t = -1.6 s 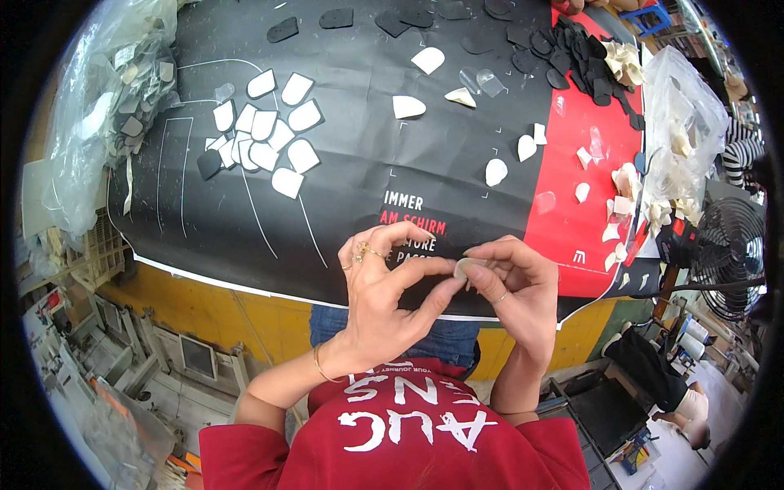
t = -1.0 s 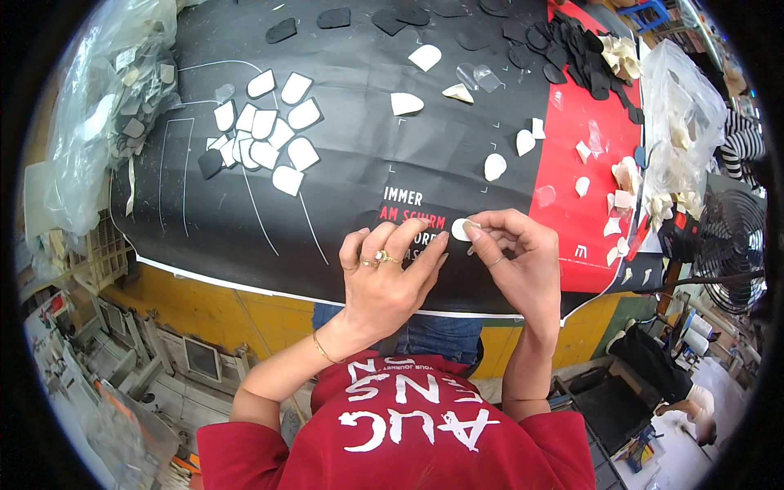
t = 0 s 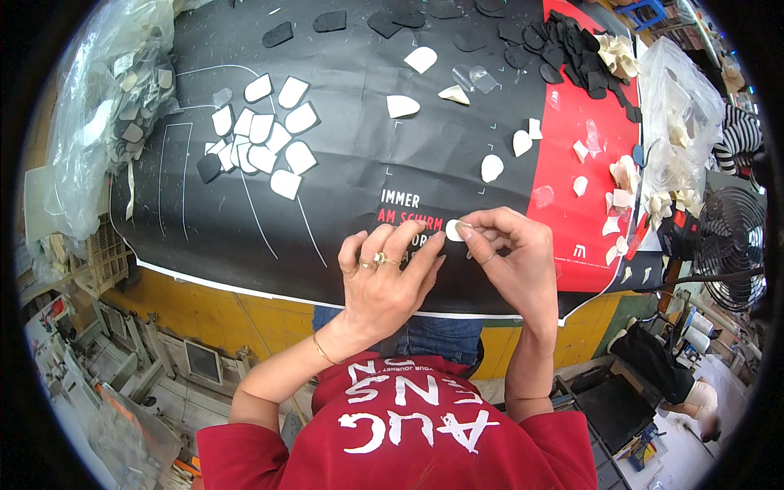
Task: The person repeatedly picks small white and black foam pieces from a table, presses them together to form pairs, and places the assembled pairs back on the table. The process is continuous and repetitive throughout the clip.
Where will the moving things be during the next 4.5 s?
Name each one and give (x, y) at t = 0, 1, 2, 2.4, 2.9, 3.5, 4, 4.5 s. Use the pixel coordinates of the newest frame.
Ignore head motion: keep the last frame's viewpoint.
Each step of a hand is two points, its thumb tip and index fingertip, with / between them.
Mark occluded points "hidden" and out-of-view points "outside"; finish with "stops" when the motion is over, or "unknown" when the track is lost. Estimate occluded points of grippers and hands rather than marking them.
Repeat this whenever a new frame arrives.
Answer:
white foam piece: (454, 230) (458, 227) (313, 188) stops
white foam piece: (403, 107) (403, 107) (428, 127) (490, 231) (532, 223) (487, 242) (456, 230) (454, 229)
black foam piece: (277, 34) (277, 34) (277, 34) (277, 34) (282, 30) (363, 123) (446, 234) (446, 233)
left hand: (427, 260)/(440, 238) (421, 256)/(444, 233) (413, 127)/(412, 126) (480, 246)/(475, 201) (275, 36)/(270, 37) (424, 252)/(433, 231) stops
right hand: (464, 228)/(464, 221) (471, 214)/(506, 200) (484, 235)/(501, 213) (490, 230)/(488, 217) (533, 224)/(529, 212) (487, 240)/(484, 228) (460, 228)/(462, 226) (461, 224)/(462, 225)

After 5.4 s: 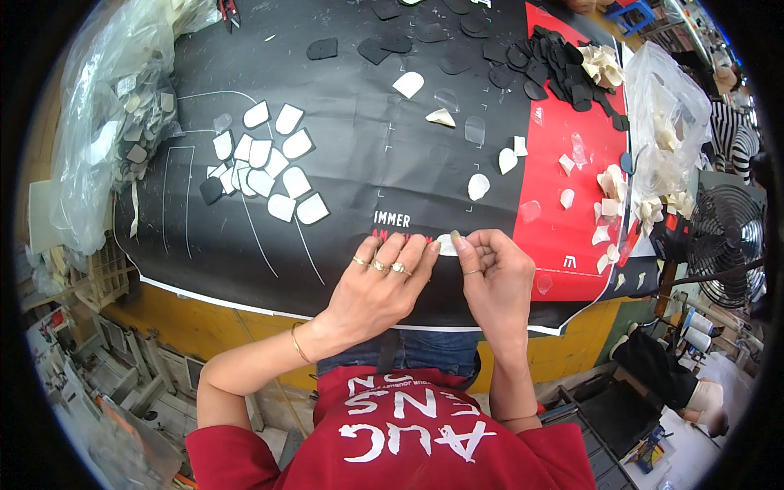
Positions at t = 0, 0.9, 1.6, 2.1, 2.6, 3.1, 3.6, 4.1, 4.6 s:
white foam piece: (447, 245) (446, 241) hidden hidden (302, 163) stops
white foam piece: (408, 85) (408, 85) (412, 83) (416, 113) (447, 237) (480, 237) (479, 250) (456, 300) (437, 289)
black foam piece: (322, 49) (322, 49) (322, 49) (322, 49) (322, 49) (313, 54) (444, 233) stops
left hand: (408, 274)/(432, 245) (413, 264)/(431, 238) (396, 89)/(393, 62) (397, 105)/(386, 100) (427, 225)/(422, 210) (310, 60)/(305, 55) (439, 263)/(441, 231) (416, 299)/(439, 300) (409, 288)/(417, 282)
right hand: (459, 238)/(468, 245) (458, 220)/(497, 203) (474, 226)/(481, 228) (465, 235)/(475, 230) (454, 238)/(448, 228) (476, 234)/(475, 222) (480, 241)/(472, 235) (466, 300)/(444, 273) (444, 291)/(436, 270)

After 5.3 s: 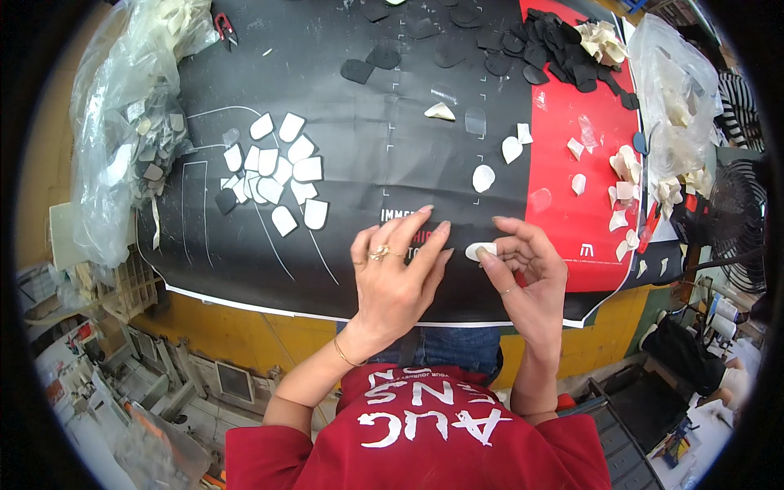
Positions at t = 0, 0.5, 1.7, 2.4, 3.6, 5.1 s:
white foam piece: (480, 251) (458, 239) (457, 238) (423, 214) (307, 174) (307, 174)
white foam piece: (511, 149) (511, 149) (511, 149) (511, 149) (507, 153) (479, 223)
black foam piece: (442, 230) (442, 240) (453, 241) (425, 223) hidden hidden
black foam piece: (355, 71) (355, 71) (355, 71) (355, 71) (355, 71) (436, 215)
left hand: (434, 257)/(442, 232) (425, 268)/(437, 247) (420, 270)/(443, 243) (409, 256)/(407, 225) (480, 157)/(501, 141) (432, 225)/(432, 199)
right hand: (482, 254)/(495, 218) (461, 240)/(479, 206) (463, 235)/(495, 201) (481, 224)/(497, 211) (573, 192)/(580, 178) (486, 222)/(483, 215)

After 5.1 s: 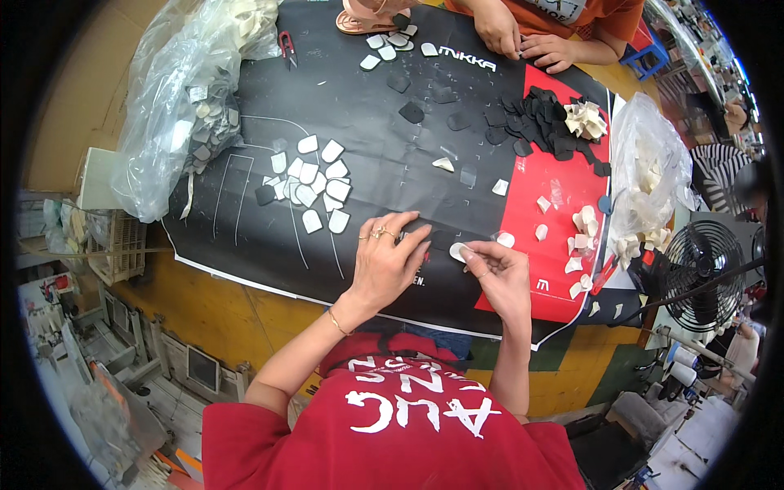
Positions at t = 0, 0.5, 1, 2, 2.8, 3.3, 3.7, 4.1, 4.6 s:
white foam piece: (459, 251) (442, 241) (440, 241) (442, 242) (420, 224) (359, 198) stops
black foam piece: (412, 113) (412, 113) (412, 113) (412, 113) (412, 113) (410, 110) (405, 163) (427, 232) (429, 231)
left hand: (423, 248)/(426, 227) (419, 257)/(429, 239) (418, 258)/(428, 239) (420, 263)/(433, 244) (407, 250)/(407, 228) (416, 127)/(410, 113) (391, 173)/(399, 162) (390, 244)/(408, 228) (405, 254)/(417, 236)
right hand: (465, 251)/(463, 246) (450, 237)/(450, 237) (448, 239)/(450, 238) (449, 242)/(467, 216) (431, 272)/(454, 241) (456, 248)/(468, 235) (453, 251)/(462, 242) (472, 250)/(479, 237) (456, 256)/(473, 241)

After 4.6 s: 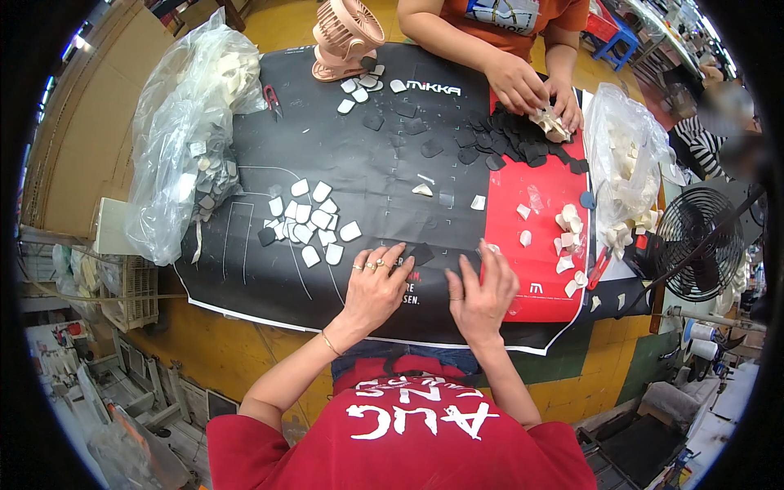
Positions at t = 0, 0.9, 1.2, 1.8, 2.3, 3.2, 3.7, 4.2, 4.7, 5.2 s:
white foam piece: (478, 202) (454, 230) (442, 276) (435, 268) (425, 261) (421, 260) (421, 259) (421, 260) (428, 258) (323, 223)
left hand: (400, 279)/(409, 260) (422, 273)/(416, 249) (439, 282)/(437, 276) (416, 287)/(415, 272) (417, 285)/(419, 271) (416, 285)/(419, 272) (415, 283)/(420, 268) (415, 283)/(420, 269) (415, 277)/(420, 262) (354, 248)/(329, 220)
right hand: (447, 273)/(462, 257) (459, 239)/(467, 234) (447, 284)/(451, 278) (442, 265)/(440, 263) (434, 258)/(435, 254) (432, 260)/(434, 256) (429, 257)/(439, 256) (434, 253)/(452, 244) (453, 246)/(469, 226) (437, 228)/(445, 218)

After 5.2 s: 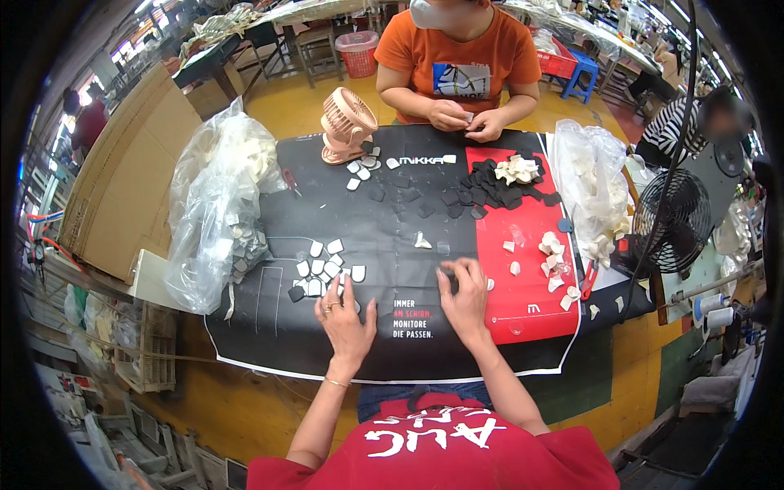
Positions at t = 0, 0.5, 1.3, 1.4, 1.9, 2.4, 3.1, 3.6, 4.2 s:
curled white foam piece: (421, 241) (422, 269) (430, 308) (431, 312) (452, 297) stops
black foam piece: (376, 192) (376, 192) (376, 192) (376, 192) (377, 195) (409, 286) stops
black foam piece: (426, 209) (426, 209) (426, 209) (426, 209) (426, 209) (426, 209) (425, 210) (434, 281) (434, 281)
black foam piece: (412, 195) (412, 195) (412, 195) (412, 195) (412, 195) (412, 195) (412, 195) (412, 195) (398, 260)
left hand: (371, 302)/(348, 278) (410, 300)/(412, 288) (426, 317)/(427, 313) (429, 320)/(430, 318) (381, 210)/(371, 191) (410, 278)/(398, 277) (420, 216)/(415, 215) (423, 234)/(412, 224) (394, 253)/(385, 250)
right hand: (439, 275)/(445, 266) (429, 279)/(432, 271) (433, 315)/(431, 306) (436, 319)/(432, 309) (456, 297)/(457, 295) stops

